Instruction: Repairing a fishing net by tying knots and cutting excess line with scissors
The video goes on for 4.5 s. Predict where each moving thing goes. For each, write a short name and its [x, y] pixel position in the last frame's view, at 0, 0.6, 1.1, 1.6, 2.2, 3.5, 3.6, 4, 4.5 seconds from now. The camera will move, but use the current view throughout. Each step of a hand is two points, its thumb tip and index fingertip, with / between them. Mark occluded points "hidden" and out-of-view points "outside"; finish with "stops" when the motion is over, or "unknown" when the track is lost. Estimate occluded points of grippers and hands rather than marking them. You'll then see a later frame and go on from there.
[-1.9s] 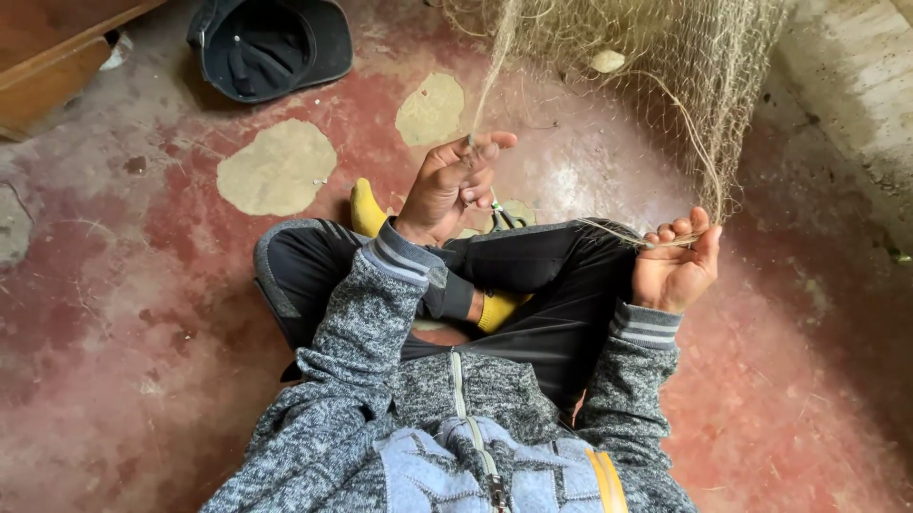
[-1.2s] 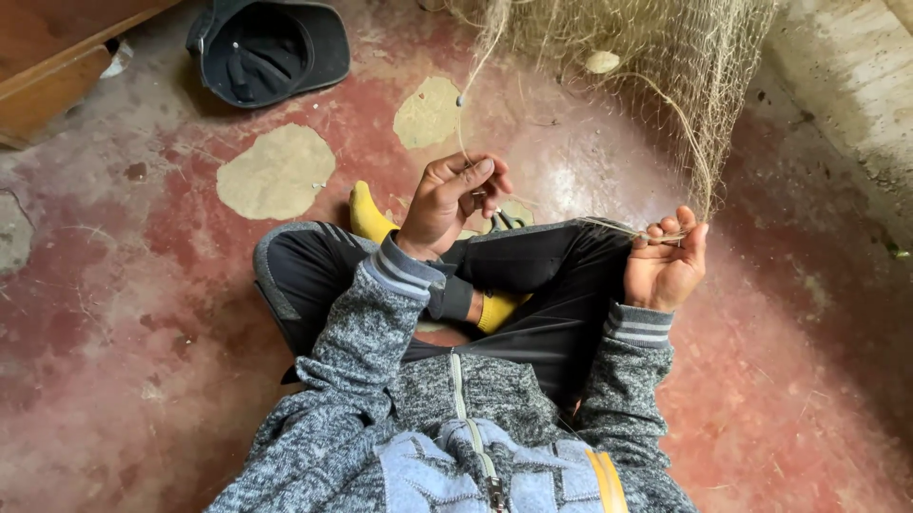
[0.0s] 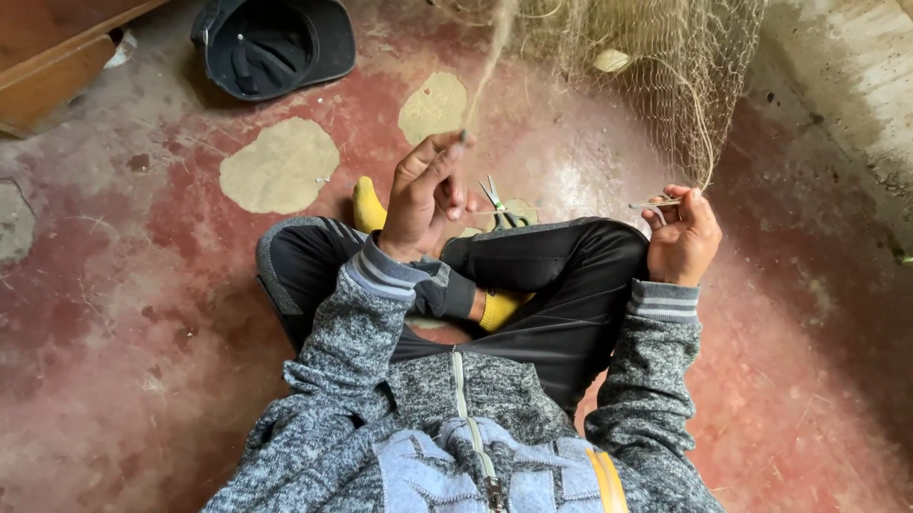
beige fishing net with weighted line: [642, 50] [637, 48] [577, 30] [542, 24] [535, 7] outside outside stops
black and green scissors: [499, 208] [499, 208] [499, 208] [484, 189] [470, 174] hidden hidden hidden hidden
left hand: [455, 151]/[470, 146] [432, 139]/[432, 141] [429, 155]/[437, 164] [408, 151]/[417, 159] [373, 109]/[382, 120] [349, 87]/[357, 95] [350, 88]/[356, 96] [344, 90]/[350, 98] [348, 93]/[357, 102]
right hand: [696, 192]/[679, 192] [699, 199]/[683, 200] [633, 181]/[631, 187] [481, 209]/[489, 211] [480, 193]/[483, 188] [451, 227]/[457, 224] [452, 227]/[459, 222] [472, 209]/[490, 199] [451, 230]/[478, 215]

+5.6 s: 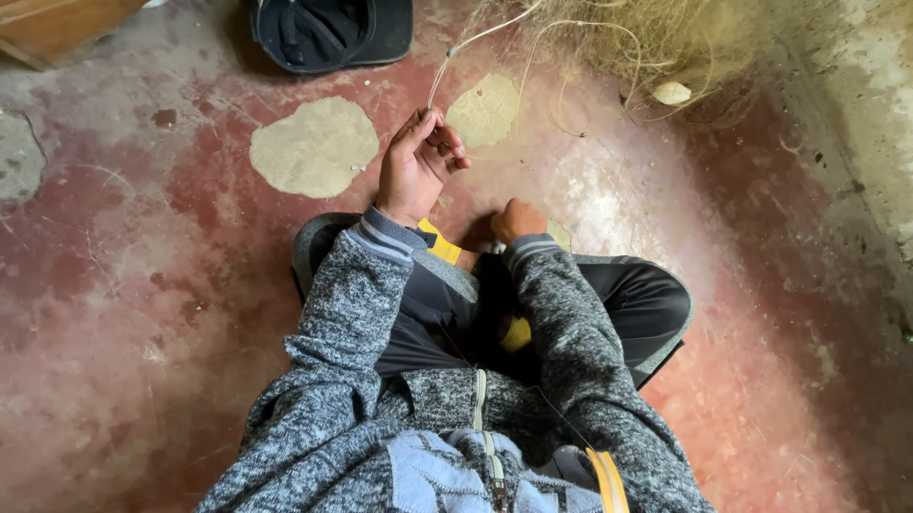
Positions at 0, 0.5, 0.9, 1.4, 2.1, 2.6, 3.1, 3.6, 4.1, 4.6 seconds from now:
beige fishing net with weighted line: [645, 40] [638, 44] [647, 49] [656, 55] [645, 67] [651, 72] [646, 71] [637, 66] stops
black and green scissors: hidden [514, 208] [566, 205] [599, 219] [649, 250] [651, 264] [518, 280] [511, 267] [513, 272] [516, 274]
left hand: [432, 115]/[436, 125] [425, 114]/[432, 125] [414, 106]/[419, 117] [419, 109]/[424, 121] [415, 110]/[420, 122] [431, 119]/[436, 128] [467, 175]/[474, 182] [471, 188]/[478, 196] [475, 191]/[479, 198] [479, 197]/[483, 204]
right hand: [503, 216]/[511, 217] [520, 180]/[518, 172] [579, 186]/[565, 174] [618, 192]/[592, 189] [664, 223]/[650, 222] [664, 259]/[631, 241] [506, 303]/[516, 249] [506, 300]/[508, 258] [495, 317]/[493, 276] [505, 317]/[499, 279]

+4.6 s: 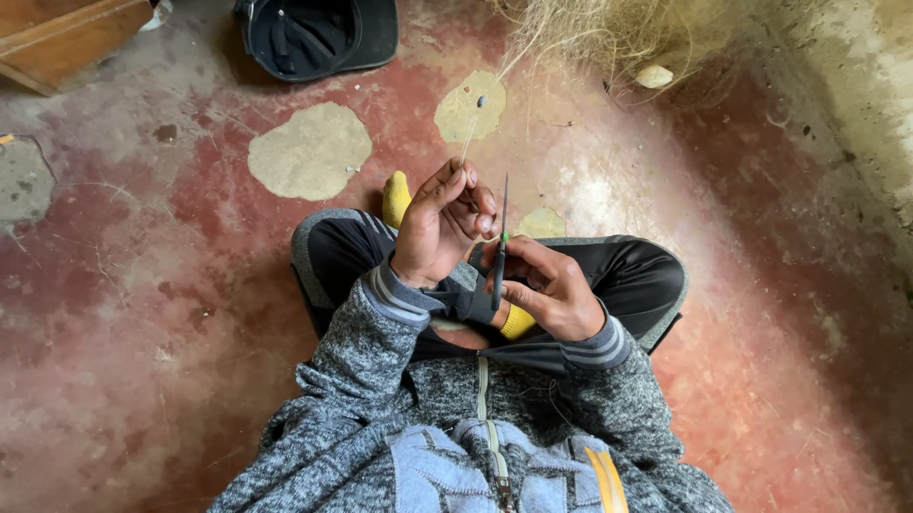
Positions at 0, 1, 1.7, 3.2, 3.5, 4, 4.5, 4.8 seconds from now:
black and green scissors: [502, 247] [515, 267] [518, 271] [516, 282] [517, 286] [516, 283] [617, 231] [596, 193]
left hand: [460, 175]/[465, 181] [459, 179]/[466, 186] [460, 180]/[465, 188] [462, 184]/[467, 191] [459, 186]/[467, 192] [460, 184]/[465, 191] [439, 175]/[447, 183] [442, 173]/[450, 182]
right hand: [494, 290]/[486, 253] [493, 308]/[490, 266] [498, 308]/[488, 268] [496, 300]/[490, 261] [492, 305]/[490, 264] [496, 310]/[491, 267] [601, 251]/[608, 223] [592, 207]/[595, 184]

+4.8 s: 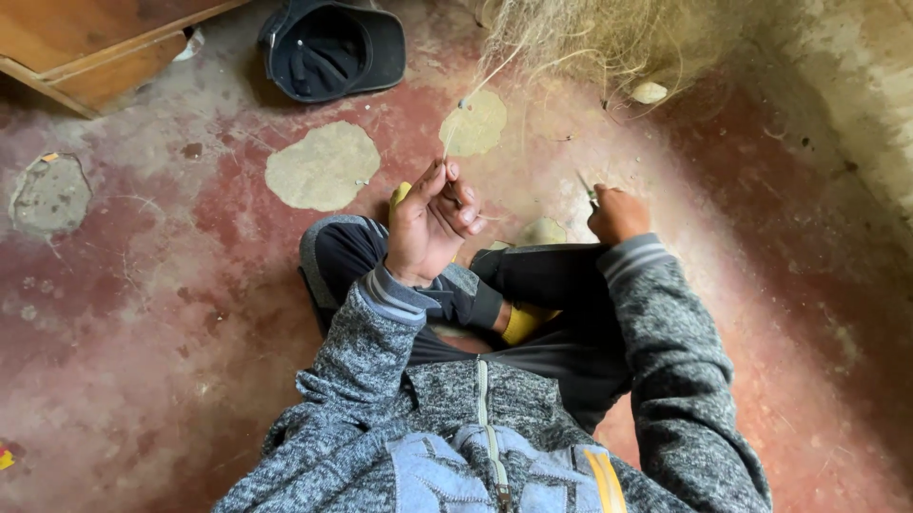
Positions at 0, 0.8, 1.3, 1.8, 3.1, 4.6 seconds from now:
beige fishing net with weighted line: [589, 40] [594, 44] [593, 52] [608, 59] [615, 67] [598, 34]
black and green scissors: [593, 198] [579, 212] stops
left hand: [440, 169]/[448, 177] [447, 165]/[458, 176] [457, 173]/[462, 190] [487, 170]/[504, 160] [484, 177]/[487, 200] [440, 130]/[444, 157]
right hand: [593, 216]/[596, 194] [522, 209]/[480, 216] [597, 205]/[577, 190] [604, 210]/[592, 181] [618, 206]/[609, 198] [625, 193]/[628, 197]

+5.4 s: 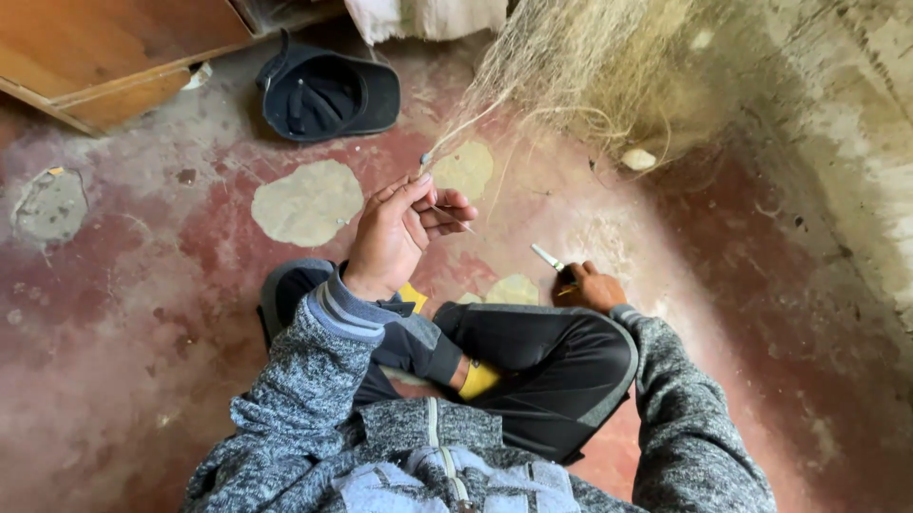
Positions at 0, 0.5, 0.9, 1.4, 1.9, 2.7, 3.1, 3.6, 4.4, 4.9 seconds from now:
beige fishing net with weighted line: [592, 71] [564, 129] [522, 177] [504, 172] [505, 163] [511, 169] [514, 171] [514, 173] [514, 165] [512, 158]
black and green scissors: [559, 266] [577, 324] [612, 438] [390, 421] [392, 400] [387, 386] [383, 393] [392, 390] [454, 348] [425, 342]
small yellow netting needle: [566, 289] [582, 344] [608, 438] [372, 459] [403, 438] hidden hidden hidden [428, 393] [415, 435]
left hand: [425, 178]/[429, 204] [411, 246]/[415, 271] [381, 283]/[386, 311] [369, 279]/[373, 304] [364, 266]/[367, 290] [366, 273]/[369, 298] [367, 276]/[370, 300] [367, 279]/[371, 304] [354, 256]/[359, 280] [344, 242]/[351, 265]
right hand: [565, 295]/[569, 267] [616, 309]/[629, 308] [643, 333]/[638, 335] [434, 370]/[409, 363] [439, 424]/[420, 355] [449, 362]/[446, 325] [445, 361]/[437, 327] [443, 361]/[437, 335] [457, 363]/[472, 338] [436, 362]/[444, 358]

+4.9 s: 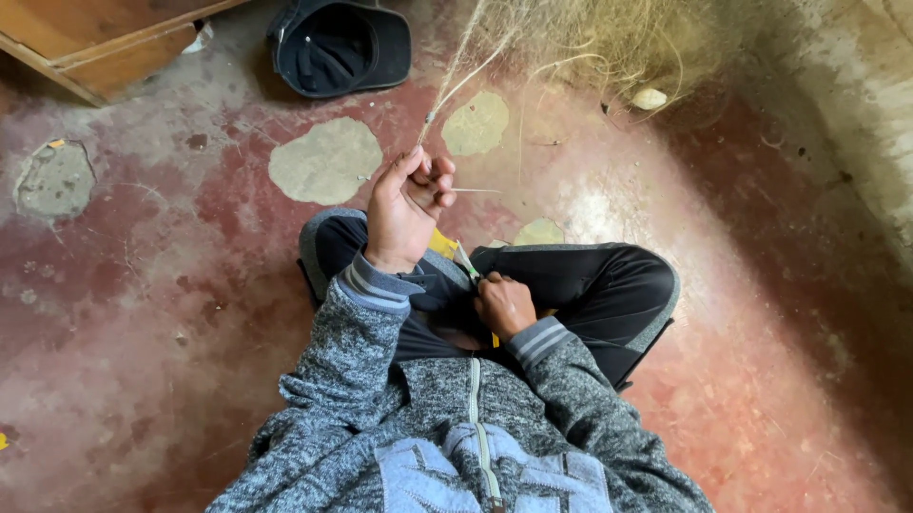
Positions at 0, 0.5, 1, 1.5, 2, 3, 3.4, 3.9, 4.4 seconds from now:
beige fishing net with weighted line: [593, 40] [594, 39] [587, 37] [585, 38] [573, 50] [573, 54] [526, 2] outside [578, 4]
black and green scissors: [474, 275] [479, 230] [471, 233] stops
small yellow netting needle: [495, 339] [480, 340] [464, 340] hidden hidden hidden [502, 196] [504, 177] [542, 191]
left hand: [417, 149]/[424, 172] [421, 151]/[426, 175] [419, 152]/[424, 176] [415, 150]/[426, 173] [411, 162]/[425, 183] [424, 174]/[440, 201] [390, 143]/[406, 167] [427, 157]/[406, 149] [464, 174]/[439, 190]
right hand: [477, 302]/[485, 298] [474, 247]/[478, 232] [480, 223]/[480, 219] [449, 322]/[450, 319] [463, 341]/[460, 319] [464, 227]/[470, 207] [479, 183]/[473, 177] [478, 163]/[475, 156] [516, 185]/[511, 186]

